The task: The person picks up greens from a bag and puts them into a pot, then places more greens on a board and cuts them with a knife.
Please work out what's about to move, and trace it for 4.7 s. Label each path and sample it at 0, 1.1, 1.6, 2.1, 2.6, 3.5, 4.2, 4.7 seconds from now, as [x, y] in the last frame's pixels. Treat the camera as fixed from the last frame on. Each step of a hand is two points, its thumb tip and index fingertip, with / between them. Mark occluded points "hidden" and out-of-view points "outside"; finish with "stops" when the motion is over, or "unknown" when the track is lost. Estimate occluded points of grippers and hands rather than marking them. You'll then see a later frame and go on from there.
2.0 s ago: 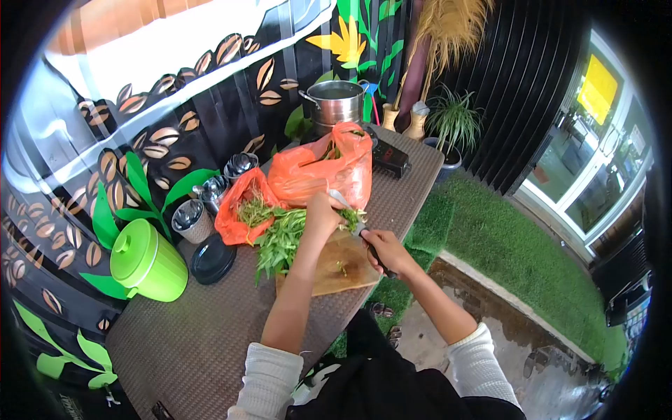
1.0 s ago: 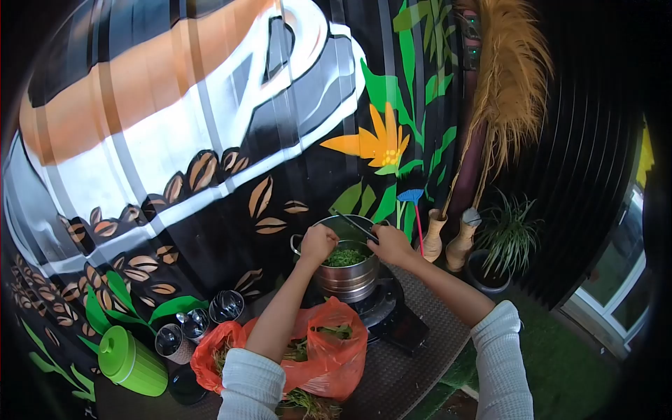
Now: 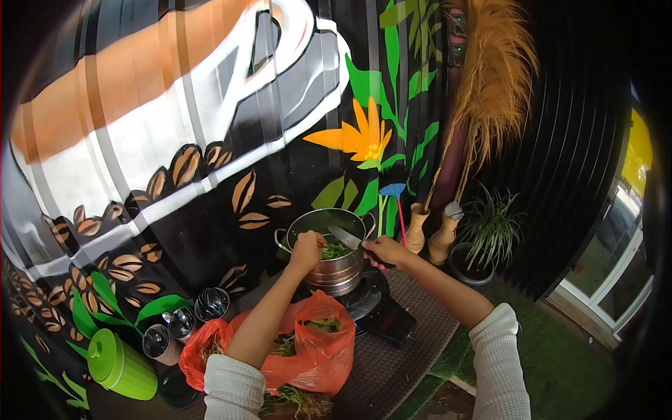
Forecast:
kitchen knife with black handle: [355, 244] [358, 239] [374, 323] outside outside outside outside outside
left hand: [319, 243]/[324, 240] [319, 245]/[321, 241] [315, 290]/[322, 284] outside outside outside outside outside
right hand: [362, 241]/[368, 255] [368, 245]/[366, 238] [380, 331]/[383, 321] outside outside outside outside outside

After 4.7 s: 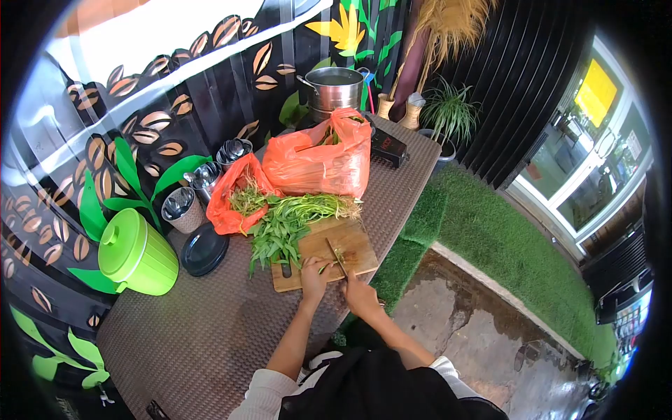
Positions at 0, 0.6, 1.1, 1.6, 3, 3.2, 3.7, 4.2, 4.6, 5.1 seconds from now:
right hand: [343, 284]/[352, 276] [337, 280]/[347, 272] [336, 275]/[344, 267] [339, 276]/[349, 268] [331, 279]/[341, 270] [338, 273]/[346, 265] [336, 270]/[346, 263] [336, 273]/[345, 265] [337, 270]/[345, 264] [333, 276]/[343, 266]

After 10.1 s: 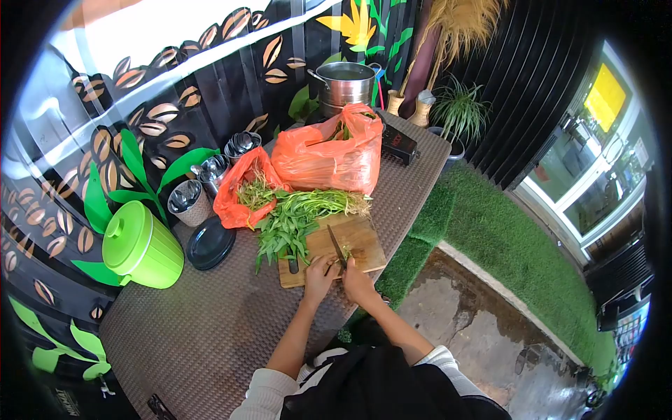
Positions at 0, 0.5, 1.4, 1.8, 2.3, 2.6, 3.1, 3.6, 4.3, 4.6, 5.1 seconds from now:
kitchen knife with black handle: [339, 252] [337, 251] [335, 258] [335, 255] [333, 255] [332, 255] [331, 252] [361, 256] [351, 264] [361, 242] [391, 59]
small bunch of thin green stems: [342, 255] [342, 255] [343, 257] [343, 256] [342, 256] [342, 255] [342, 254] [345, 255] [344, 257] [353, 232] [393, 42]
left hand: [335, 263]/[335, 254] [332, 261]/[332, 254] [333, 262]/[332, 254] [332, 261]/[328, 252] [329, 261]/[328, 254] [329, 262]/[327, 253] [328, 261]/[324, 255] [337, 257]/[335, 248] [341, 257]/[342, 248] [348, 235]/[349, 227] [375, 54]/[374, 49]
right hand: [344, 270]/[353, 263] [341, 272]/[349, 265] [337, 275]/[347, 268] [339, 273]/[347, 268] [337, 273]/[345, 268] [336, 275]/[345, 267] [338, 270]/[347, 264] [368, 264]/[373, 262] [358, 272]/[356, 278] [371, 249]/[367, 260] [397, 64]/[397, 73]

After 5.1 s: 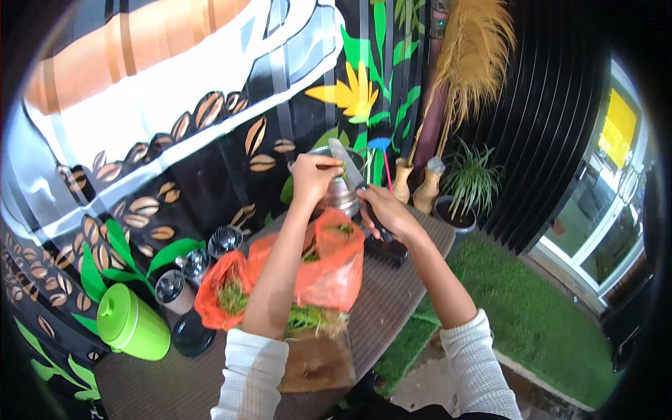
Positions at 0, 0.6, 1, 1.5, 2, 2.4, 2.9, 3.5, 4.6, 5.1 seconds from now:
kitchen knife with black handle: [355, 180] [356, 151] [352, 152] [354, 151] [356, 174] [318, 335] [314, 383] [324, 387] [331, 391] [321, 393]
small bunch of thin green stems: [343, 170] [349, 148] [351, 158] [351, 158] hidden hidden hidden hidden hidden hidden
leafy sprig of greens: hidden hidden hidden hidden hidden hidden hidden [276, 312] [285, 357] [303, 392]
left hand: [340, 167]/[339, 158] [339, 153]/[338, 143] [340, 158]/[342, 150] [340, 158]/[342, 151] [326, 188]/[330, 181] [264, 308]/[268, 300] [286, 326]/[290, 322] [275, 308]/[279, 302] [270, 333]/[273, 325] [293, 372]/[298, 368]
right hand: [361, 186]/[363, 199] [359, 156]/[363, 161] [356, 156]/[360, 160] [357, 155]/[362, 159] [359, 183]/[360, 189] [324, 352]/[329, 353] [320, 395]/[327, 392] [329, 398]/[334, 398] [330, 406]/[333, 402] [330, 404]/[328, 399]

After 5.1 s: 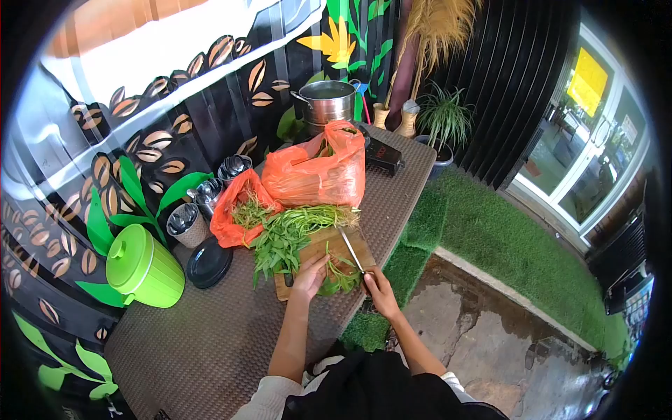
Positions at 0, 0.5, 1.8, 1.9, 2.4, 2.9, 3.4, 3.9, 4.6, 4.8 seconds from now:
kitchen knife with black handle: [357, 262] [338, 260] [342, 252] [344, 246] [351, 241] [332, 254] [339, 254] [336, 254] [333, 249] [337, 241]
right hand: [368, 272]/[364, 270] [347, 269]/[341, 259] [349, 247]/[345, 259] [350, 245]/[349, 251] [362, 248]/[357, 250] [343, 266]/[337, 261] [347, 263]/[343, 254] [341, 263]/[337, 255] [340, 254]/[335, 253] [336, 256]/[338, 262]

